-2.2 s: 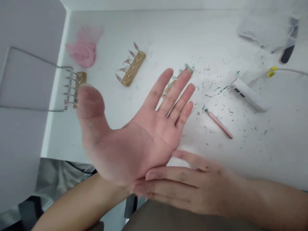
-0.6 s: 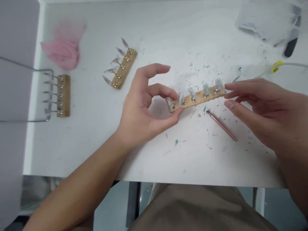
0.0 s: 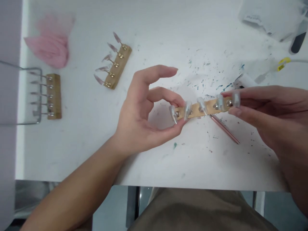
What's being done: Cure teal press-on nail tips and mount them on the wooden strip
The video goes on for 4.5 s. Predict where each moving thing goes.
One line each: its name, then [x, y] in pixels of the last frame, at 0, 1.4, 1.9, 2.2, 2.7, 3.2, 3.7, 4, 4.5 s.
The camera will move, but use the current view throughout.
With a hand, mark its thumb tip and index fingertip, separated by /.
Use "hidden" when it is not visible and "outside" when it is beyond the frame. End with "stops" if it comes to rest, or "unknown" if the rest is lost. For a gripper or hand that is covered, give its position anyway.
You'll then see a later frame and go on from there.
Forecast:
wooden strip with teal nail tips: [205, 108] [169, 79] stops
teal nail tip on metal holder: [235, 99] [242, 100] [240, 99] [229, 88] [219, 86] [214, 87] [218, 97] stops
rose-gold magnet pen with teal gem: [225, 129] [225, 129] [225, 129] [225, 129] [225, 129] [224, 126] [251, 124] [251, 113] [226, 116]
left hand: [192, 120]/[184, 79] [226, 133]/[220, 95] [248, 120]/[237, 108] [234, 116]/[222, 99] [222, 103]/[214, 96] [227, 101]/[211, 96] [238, 124]/[219, 113] [238, 124]/[222, 111] [236, 119]/[222, 106]
right hand: [265, 109]/[259, 85] [224, 102]/[227, 104] [224, 110]/[210, 109] unknown

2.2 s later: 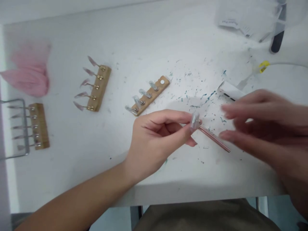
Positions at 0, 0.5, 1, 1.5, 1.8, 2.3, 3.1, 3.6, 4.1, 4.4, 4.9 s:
teal nail tip on metal holder: [195, 121] [188, 114] [186, 112] [187, 127] [187, 126] [188, 123] [188, 124] [189, 126] [189, 126] [190, 125] [192, 122]
rose-gold magnet pen with teal gem: [214, 138] [214, 138] [210, 135] [218, 139] [222, 127] [203, 133] [203, 135] [203, 136] [199, 137] [200, 138] [198, 142]
left hand: [214, 135]/[198, 121] [202, 121]/[192, 116] [206, 119]/[191, 114] [218, 144]/[198, 134] [217, 145]/[201, 131] [216, 139]/[201, 125] [210, 140]/[201, 122] [214, 143]/[202, 126] [213, 144]/[202, 133] [216, 149]/[204, 132] [219, 146]/[204, 132]

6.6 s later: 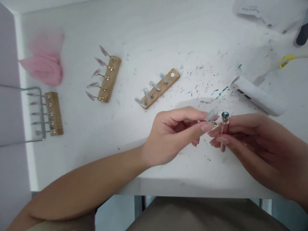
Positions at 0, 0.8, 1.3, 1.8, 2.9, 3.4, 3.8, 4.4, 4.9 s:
rose-gold magnet pen with teal gem: [224, 132] [220, 138] [220, 137] [222, 132] [220, 138] [221, 136] [223, 130] [222, 134] [220, 138]
right hand: [214, 140]/[214, 132] [212, 153]/[210, 134] [218, 167]/[213, 132] [214, 135]/[212, 133] [213, 143]/[215, 137] [214, 142]/[217, 137] [216, 136]/[219, 134] [218, 140]/[220, 133] [210, 142]/[208, 141]

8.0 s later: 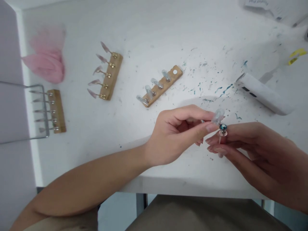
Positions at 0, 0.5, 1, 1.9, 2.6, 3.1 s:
rose-gold magnet pen with teal gem: [222, 141] [224, 136] [225, 136] [223, 140] [225, 134] [225, 135]
left hand: [234, 147]/[229, 125] [232, 149]/[225, 133] [234, 150]/[228, 135] [240, 148]/[228, 128] [235, 149]/[222, 133] [232, 150]/[227, 132]
right hand: [214, 150]/[215, 139] [218, 139]/[223, 137] [220, 139]/[221, 137] [213, 166]/[213, 134] [220, 141]/[224, 137] [215, 157]/[214, 130]

